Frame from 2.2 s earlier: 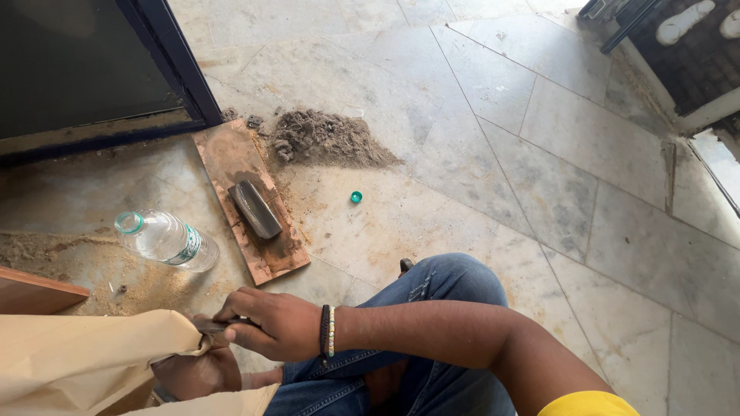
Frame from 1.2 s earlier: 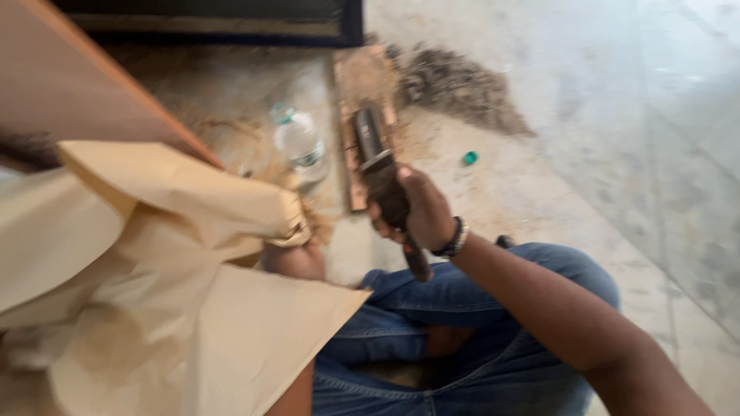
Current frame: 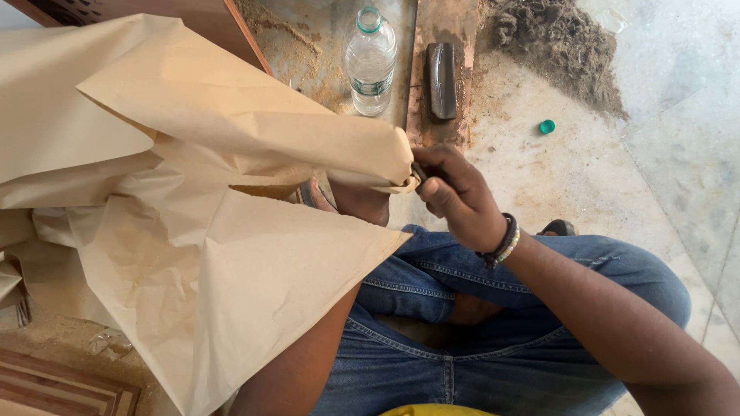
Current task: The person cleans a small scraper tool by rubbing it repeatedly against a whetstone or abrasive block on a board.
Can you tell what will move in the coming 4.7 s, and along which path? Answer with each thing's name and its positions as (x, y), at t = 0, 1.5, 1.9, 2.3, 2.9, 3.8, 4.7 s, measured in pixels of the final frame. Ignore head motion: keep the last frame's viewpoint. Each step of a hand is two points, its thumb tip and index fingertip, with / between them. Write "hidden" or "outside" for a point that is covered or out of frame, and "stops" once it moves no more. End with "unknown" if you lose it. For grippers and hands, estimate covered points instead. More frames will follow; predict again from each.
dark metal scraper with handle: (421, 176) (463, 195) (443, 176) (440, 176) (456, 125) (498, 96) (531, 118)
large crumpled brown paper sheet: (202, 202) (234, 198) (201, 202) (201, 206) (158, 163) (166, 162) (166, 162)
dark gray whetstone: (442, 81) (442, 81) (442, 81) (442, 81) (442, 81) (417, 65) (418, 71)
left hand: (325, 153)/(336, 134) (416, 186)/(406, 141) (219, 146)/(226, 111) (237, 138)/(233, 112) (142, 105)/(93, 87) (442, 101)/(404, 65) (416, 104)/(400, 83)
right hand: (438, 179)/(412, 162) (479, 171)/(434, 171) (456, 202)/(437, 151) (452, 203)/(436, 153) (443, 136)/(461, 103) (504, 72)/(492, 85) (523, 61)/(512, 80)

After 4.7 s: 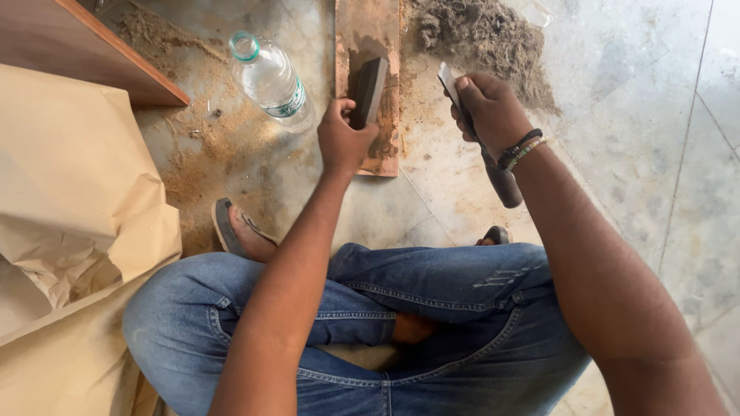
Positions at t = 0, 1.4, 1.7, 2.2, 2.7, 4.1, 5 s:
dark metal scraper with handle: (476, 133) (473, 146) (469, 140) (453, 131) (423, 112) (462, 92) (463, 91)
dark gray whetstone: (368, 92) (372, 94) (381, 97) (379, 101) (379, 109) (370, 84) (374, 79)
left hand: (369, 124)/(352, 104) (379, 124)/(366, 111) (391, 134)/(377, 107) (386, 139)/(368, 113) (395, 144)/(365, 107) (420, 168)/(390, 100) (420, 163)/(390, 97)
right hand: (462, 79)/(455, 98) (458, 75)/(435, 129) (470, 66)/(436, 120) (463, 58)/(418, 125) (425, 97)/(429, 111) (405, 112)/(394, 98) (409, 106)/(396, 90)

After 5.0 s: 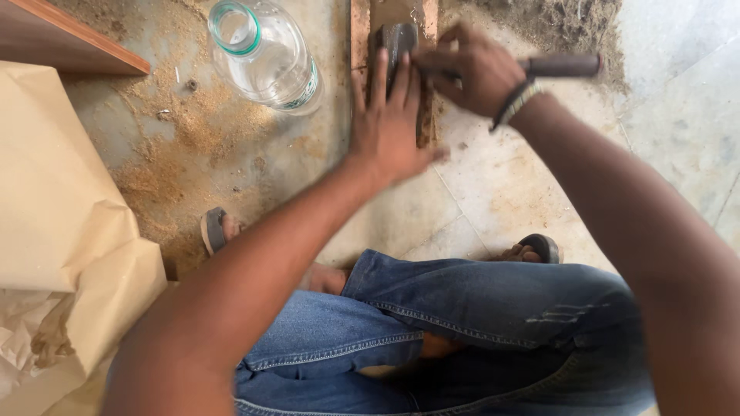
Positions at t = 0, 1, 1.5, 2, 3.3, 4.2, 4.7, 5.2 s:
dark metal scraper with handle: (503, 66) (515, 63) (525, 55) (508, 167) (482, 199) (505, 140) (520, 152) (513, 136)
dark gray whetstone: (397, 58) (409, 57) (416, 31) (408, 71) (408, 71) (408, 71) (408, 71) (406, 101)
clear plastic water bottle: (269, 60) (269, 60) (269, 60) (269, 60) (269, 60) (276, 62) (271, 75) (271, 75)
left hand: (444, 159)/(410, 73) (450, 148)/(418, 57) (451, 140)/(424, 44) (427, 160)/(407, 121) (413, 176)/(395, 145) (323, 74)/(251, 38) (422, 147)/(362, 118) (417, 126)/(382, 107)
right hand: (431, 84)/(416, 63) (440, 77)/(425, 55) (447, 68)/(434, 43) (503, 128)/(467, 136) (493, 154)/(442, 167) (513, 83)/(480, 88) (483, 91)/(476, 68) (447, 126)/(438, 93)

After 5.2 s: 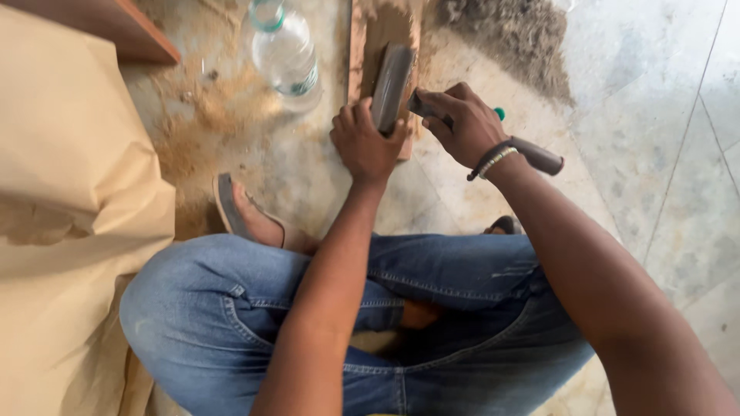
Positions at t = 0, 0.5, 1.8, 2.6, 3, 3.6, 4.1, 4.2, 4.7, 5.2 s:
dark metal scraper with handle: (486, 133) (469, 129) (476, 111) (475, 115) (473, 130) (472, 124) (472, 123) (474, 116) (462, 139) (499, 103)
dark gray whetstone: (392, 88) (376, 78) (385, 75) (387, 72) (390, 70) (390, 68) (389, 73) (390, 74) (391, 75) (396, 77)
left hand: (400, 123)/(370, 103) (408, 123)/(369, 104) (403, 127)/(367, 111) (401, 128)/(365, 113) (402, 127)/(365, 111) (403, 125)/(366, 107) (401, 129)/(365, 111) (401, 128)/(365, 112) (400, 130)/(365, 113) (415, 128)/(380, 113)
right hand: (427, 122)/(421, 91) (409, 126)/(399, 105) (407, 104)/(398, 90) (404, 106)/(396, 90) (405, 111)/(397, 96) (407, 109)/(399, 95) (408, 110)/(398, 91) (410, 108)/(396, 92) (406, 116)/(394, 97) (426, 102)/(417, 81)

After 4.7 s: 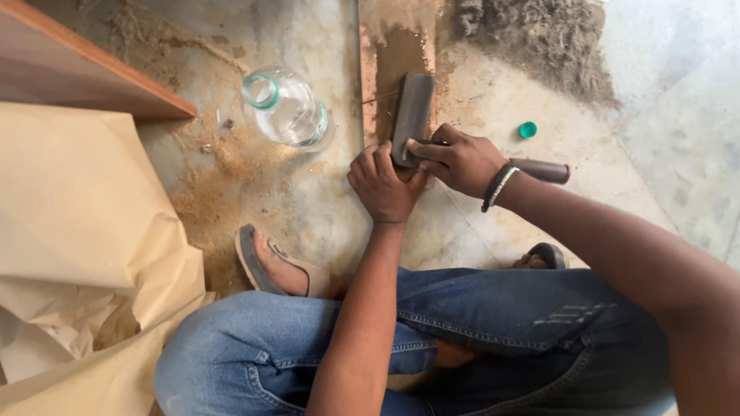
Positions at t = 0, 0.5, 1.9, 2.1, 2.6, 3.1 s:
dark metal scraper with handle: (491, 163) (529, 123) (509, 134) (496, 163) (518, 126) (503, 145)
dark gray whetstone: (413, 118) (427, 113) (417, 119) (414, 117) (414, 124) (409, 125)
left hand: (426, 157)/(390, 144) (441, 154)/(405, 141) (431, 155)/(391, 140) (429, 157)/(388, 141) (427, 162)/(389, 146) (425, 163)/(386, 148)
right hand: (431, 144)/(417, 125) (451, 128)/(440, 106) (440, 132)/(426, 119) (427, 150)/(411, 136) (440, 123)/(431, 104) (426, 141)/(416, 125)

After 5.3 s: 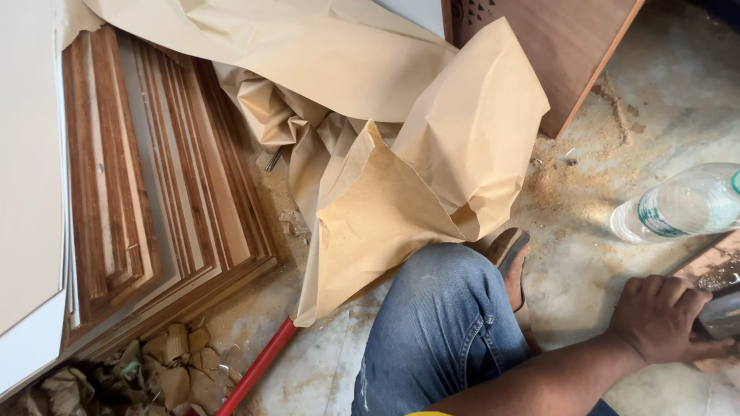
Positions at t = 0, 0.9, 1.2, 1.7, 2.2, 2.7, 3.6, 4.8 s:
dark gray whetstone: (721, 314) outside outside outside outside (739, 293) stops
left hand: (727, 358)/(691, 307) outside/(700, 303) outside/(703, 294) (718, 342)/(687, 294) (717, 339)/(686, 287) (714, 335)/(684, 285) stops
right hand: (686, 352)/(688, 321) outside outside outside (732, 331)/(734, 302) outside outside outside

